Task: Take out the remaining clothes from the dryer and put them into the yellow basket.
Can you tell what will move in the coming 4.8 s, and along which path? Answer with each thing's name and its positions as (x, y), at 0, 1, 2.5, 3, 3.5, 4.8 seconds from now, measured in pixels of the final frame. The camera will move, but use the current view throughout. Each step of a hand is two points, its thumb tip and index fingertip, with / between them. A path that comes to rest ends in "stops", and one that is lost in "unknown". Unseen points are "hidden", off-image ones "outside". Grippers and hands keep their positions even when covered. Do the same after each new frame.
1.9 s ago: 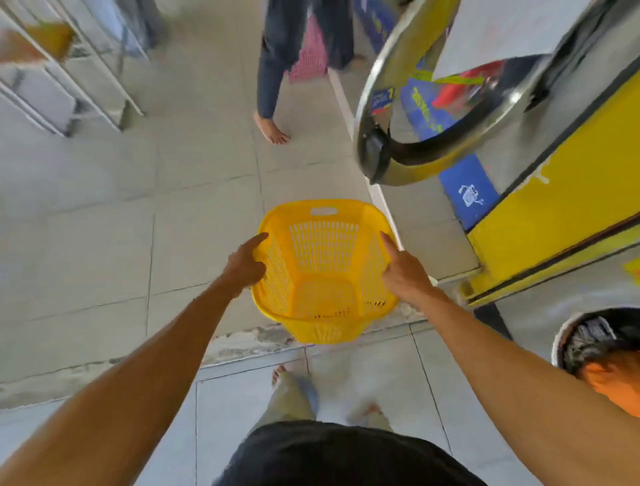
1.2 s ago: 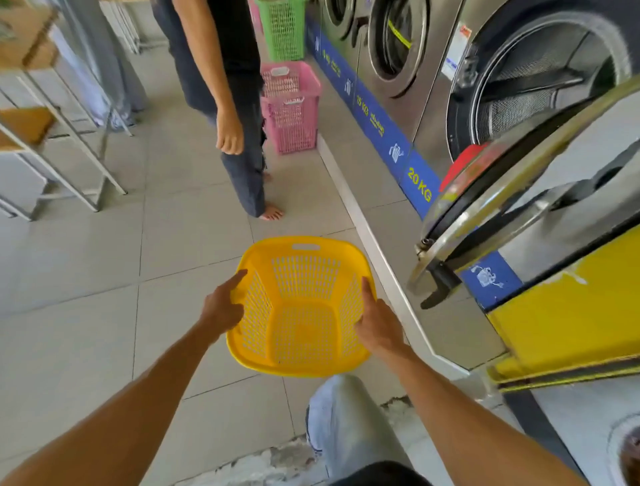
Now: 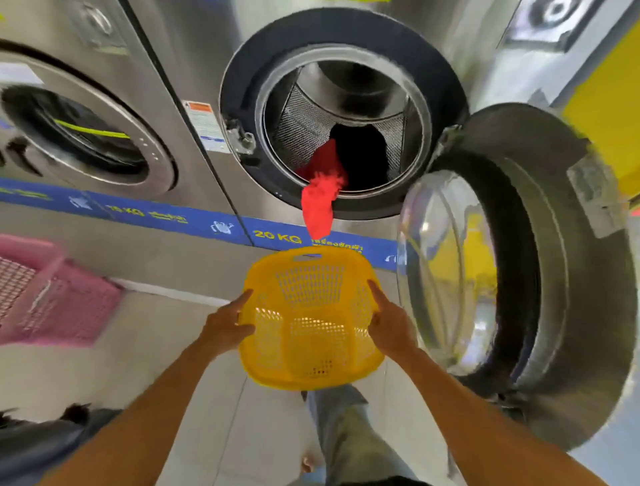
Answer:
yellow plastic laundry basket: (312, 319) (306, 254) stops
red garment: (322, 188) (322, 188) (320, 183) (317, 197) (316, 229) (301, 271)
black garment with beige patterned patch: (360, 155) (360, 155) (360, 155) (360, 155) (360, 155) (341, 166)
left hand: (253, 330)/(250, 291) (275, 263)/(281, 242) (297, 207)/(302, 191) (305, 172)/(323, 185) (309, 223)/(311, 220) (314, 187)/(320, 173)
right hand: (377, 320)/(371, 278) (349, 275)/(348, 260) (316, 197)/(321, 171) (308, 194)/(308, 192) (318, 202)/(318, 191) (337, 168)/(339, 170)

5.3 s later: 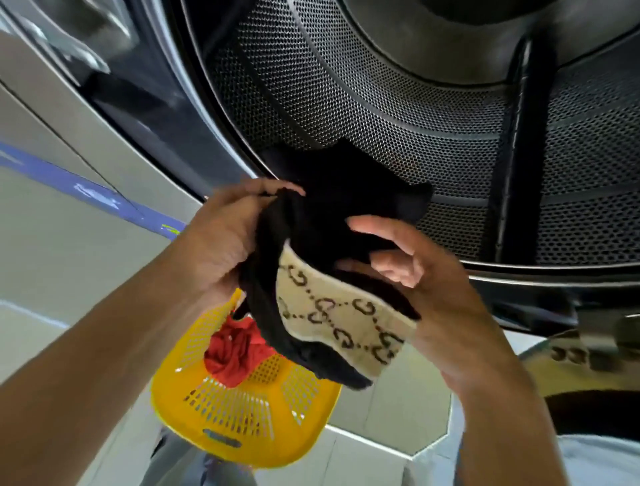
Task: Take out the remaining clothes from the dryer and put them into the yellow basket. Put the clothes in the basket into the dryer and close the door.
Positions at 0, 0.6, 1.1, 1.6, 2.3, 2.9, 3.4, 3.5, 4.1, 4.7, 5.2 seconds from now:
yellow plastic laundry basket: (248, 386) (248, 386) (262, 360) outside hidden hidden hidden hidden outside outside outside
black garment with beige patterned patch: (327, 243) (259, 360) (475, 482) stops

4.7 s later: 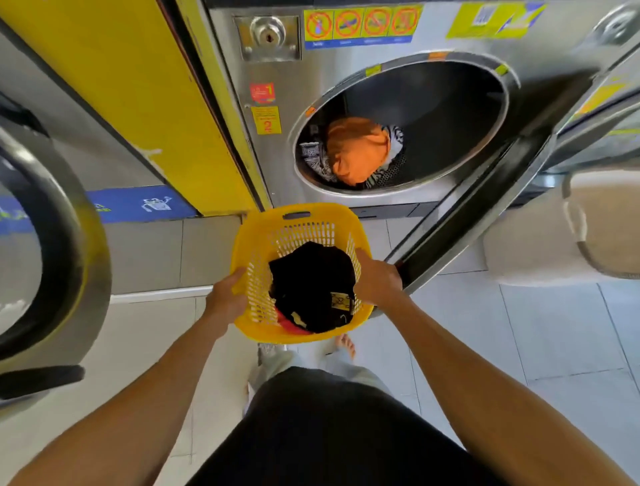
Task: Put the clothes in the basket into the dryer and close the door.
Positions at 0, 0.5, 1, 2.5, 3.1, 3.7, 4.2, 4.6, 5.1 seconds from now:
yellow plastic laundry basket: (303, 274) (336, 283) (330, 254) (334, 251) stops
red garment: (291, 326) (291, 326) (291, 326) (291, 326) (291, 326) (291, 326) (291, 326) (330, 267) (340, 236)
black garment with beige patterned patch: (313, 287) (313, 287) (313, 287) (340, 273) (391, 215) (387, 167) stops
left hand: (243, 300)/(243, 267) (277, 300)/(279, 269) (287, 274)/(285, 248) (329, 245)/(323, 250) (383, 189)/(387, 182) (348, 206)/(345, 198) (328, 269)/(326, 262) (329, 261)/(322, 259) (342, 217)/(341, 218)
right hand: (362, 285)/(358, 254) (396, 300)/(389, 261) (377, 257)/(366, 234) (351, 258)/(347, 252) (392, 191)/(386, 186) (368, 194)/(361, 193) (332, 268)/(329, 247) (336, 262)/(335, 250) (353, 231)/(349, 216)

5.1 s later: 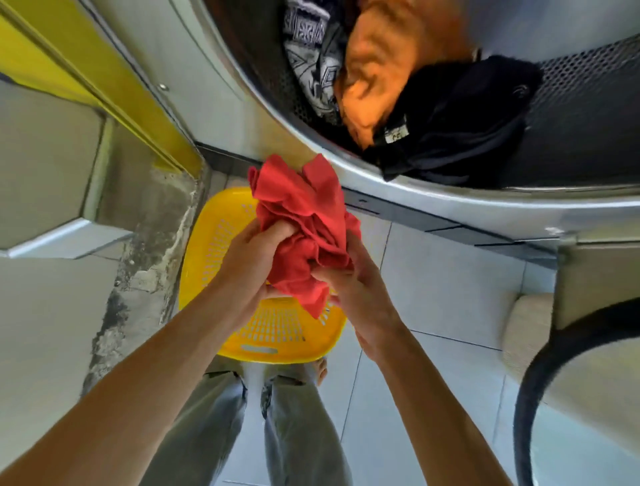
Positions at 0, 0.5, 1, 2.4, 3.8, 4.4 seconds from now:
yellow plastic laundry basket: (265, 279) (265, 279) (265, 279) outside outside outside
red garment: (303, 230) outside (354, 59) stops
round glass dryer door with yellow stripe: (590, 401) (590, 401) (590, 401) (590, 401) (590, 401) outside
left hand: (300, 221)/(300, 218) outside (222, 217)/(219, 192) outside unknown
right hand: (312, 273)/(318, 227) outside (346, 225)/(342, 203) (63, 363)/(46, 303) unknown

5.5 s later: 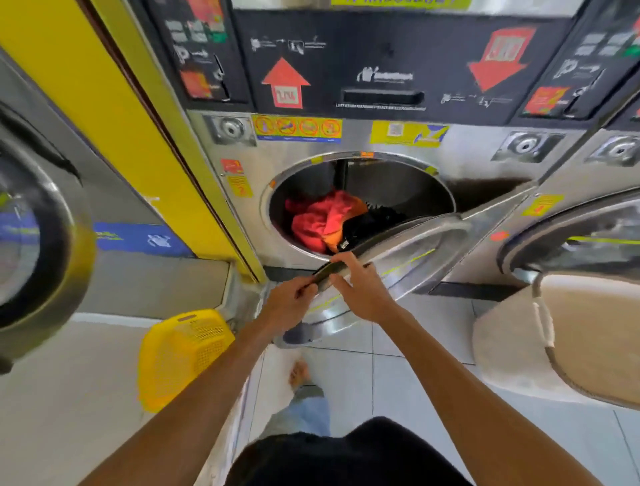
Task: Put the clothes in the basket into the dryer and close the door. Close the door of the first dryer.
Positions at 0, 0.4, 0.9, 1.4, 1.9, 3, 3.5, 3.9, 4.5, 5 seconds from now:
round glass dryer door with yellow stripe: (370, 279) (360, 235) (355, 210) (357, 208) (358, 211) (267, 236) (267, 236) (267, 236) (267, 236) hidden
round steel machine door with taped paper sign: (35, 235) (35, 235) (35, 235) (35, 235) (35, 235) (35, 235) (35, 235) outside outside outside
left hand: (314, 288)/(318, 288) (282, 236)/(288, 214) (291, 207)/(291, 189) (292, 216)/(284, 177) (276, 210)/(283, 176) (87, 275)/(57, 234) outside outside outside outside
right hand: (336, 275)/(335, 260) (315, 217)/(313, 199) (322, 180)/(319, 171) (325, 169)/(321, 171) (320, 168)/(317, 169) (158, 226)/(144, 215) outside outside outside outside

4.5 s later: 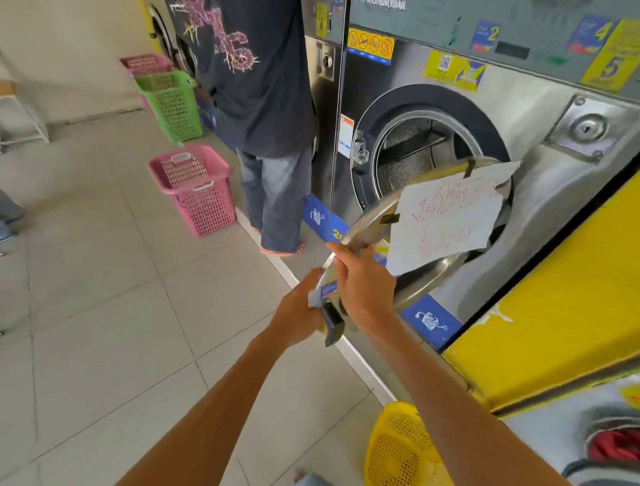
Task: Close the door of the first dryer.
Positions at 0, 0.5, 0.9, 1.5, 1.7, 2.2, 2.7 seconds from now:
round steel machine door with taped paper sign: (415, 246) (411, 227) (421, 220) (433, 216) (441, 211) (450, 214) (448, 213)
left hand: (333, 294)/(333, 274) (294, 220)/(303, 215) (294, 175)/(310, 164) (334, 138)/(342, 130) (343, 129)/(355, 115) (361, 133)/(365, 111) (359, 129)/(365, 112)
right hand: (338, 256)/(334, 240) (311, 212)/(314, 183) (329, 152)/(337, 149) (362, 113)/(362, 118) (372, 110)/(372, 114) (383, 108)/(384, 113) (381, 108)/(383, 109)

